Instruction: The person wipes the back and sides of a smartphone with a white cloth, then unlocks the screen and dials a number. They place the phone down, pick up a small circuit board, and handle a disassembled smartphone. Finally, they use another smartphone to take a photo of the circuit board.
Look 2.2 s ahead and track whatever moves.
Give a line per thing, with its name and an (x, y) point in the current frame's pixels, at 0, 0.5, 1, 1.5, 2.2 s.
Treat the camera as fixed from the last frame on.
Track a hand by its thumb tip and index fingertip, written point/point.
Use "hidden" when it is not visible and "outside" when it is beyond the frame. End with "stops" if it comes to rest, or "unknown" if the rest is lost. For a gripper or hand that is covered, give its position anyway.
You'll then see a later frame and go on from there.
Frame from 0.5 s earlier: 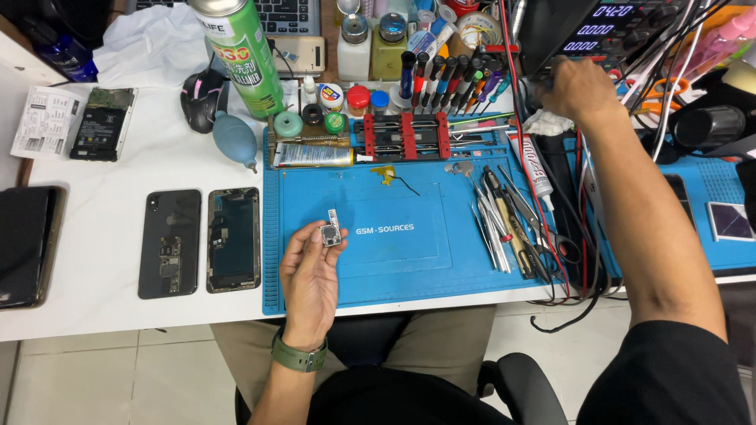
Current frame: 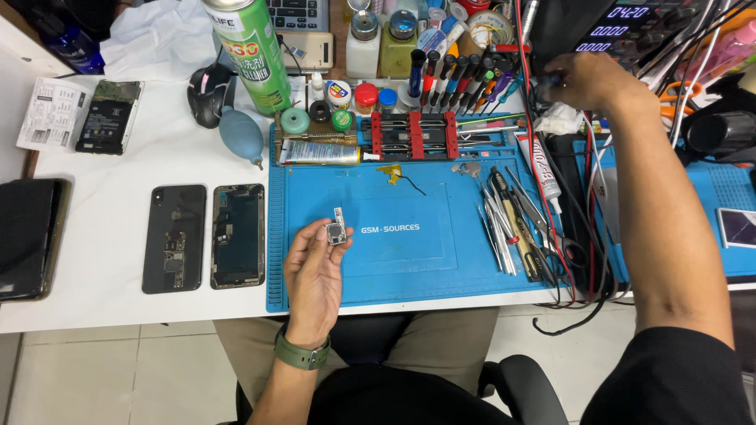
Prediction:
small circuit board: (337, 230) (336, 229) (336, 229) (338, 227) (364, 224)
hot air gun with silver nozzle: (550, 86) (546, 88) (548, 79) (590, 36) (698, 36)
left hand: (324, 240)/(329, 227) (324, 239)/(328, 228) (324, 239)/(329, 228) (326, 238)/(331, 226) (358, 233)/(358, 222)
right hand: (545, 94)/(546, 74) (543, 70)/(577, 92) (541, 94)/(545, 73) (604, 37)/(604, 32) (729, 21)/(739, 34)

